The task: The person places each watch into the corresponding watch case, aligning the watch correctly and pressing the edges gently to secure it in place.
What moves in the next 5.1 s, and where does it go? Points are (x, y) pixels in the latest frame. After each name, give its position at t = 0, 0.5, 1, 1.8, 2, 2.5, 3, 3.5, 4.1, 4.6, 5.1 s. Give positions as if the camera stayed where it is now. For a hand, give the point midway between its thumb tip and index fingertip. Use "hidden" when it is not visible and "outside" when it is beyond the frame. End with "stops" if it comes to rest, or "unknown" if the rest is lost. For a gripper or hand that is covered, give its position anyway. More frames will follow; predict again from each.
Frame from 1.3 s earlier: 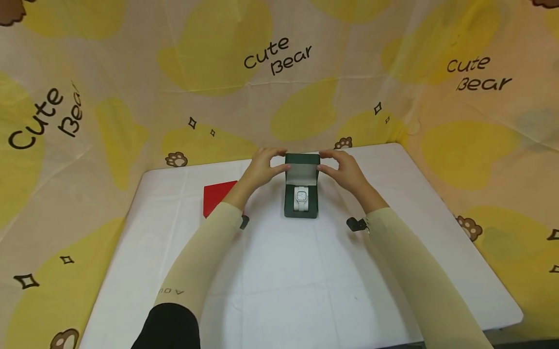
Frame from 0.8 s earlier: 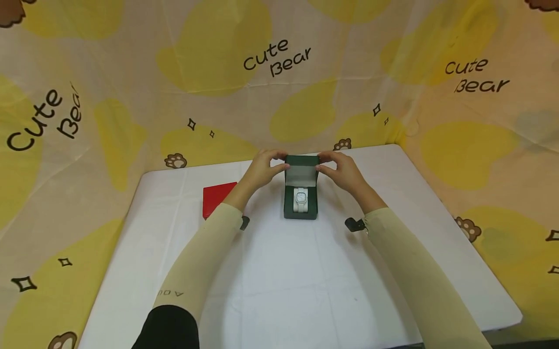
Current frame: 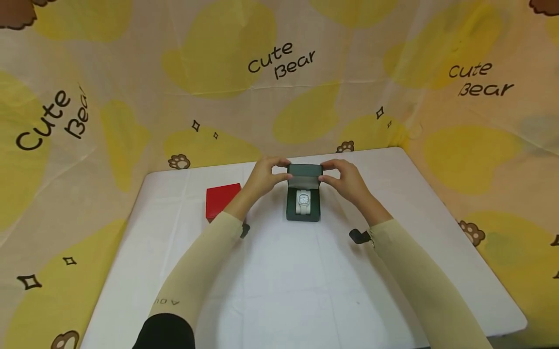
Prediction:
green watch case: (304, 191) (304, 193) (304, 196) (304, 197) (304, 198) (304, 198) stops
left hand: (289, 170) (288, 174) (288, 180) (288, 181) (289, 182) (287, 187) (288, 192) (288, 196) (287, 203) (287, 207) (288, 208)
right hand: (318, 171) (317, 176) (318, 182) (316, 182) (318, 183) (317, 187) (317, 192) (317, 197) (317, 203) (318, 207) (319, 207)

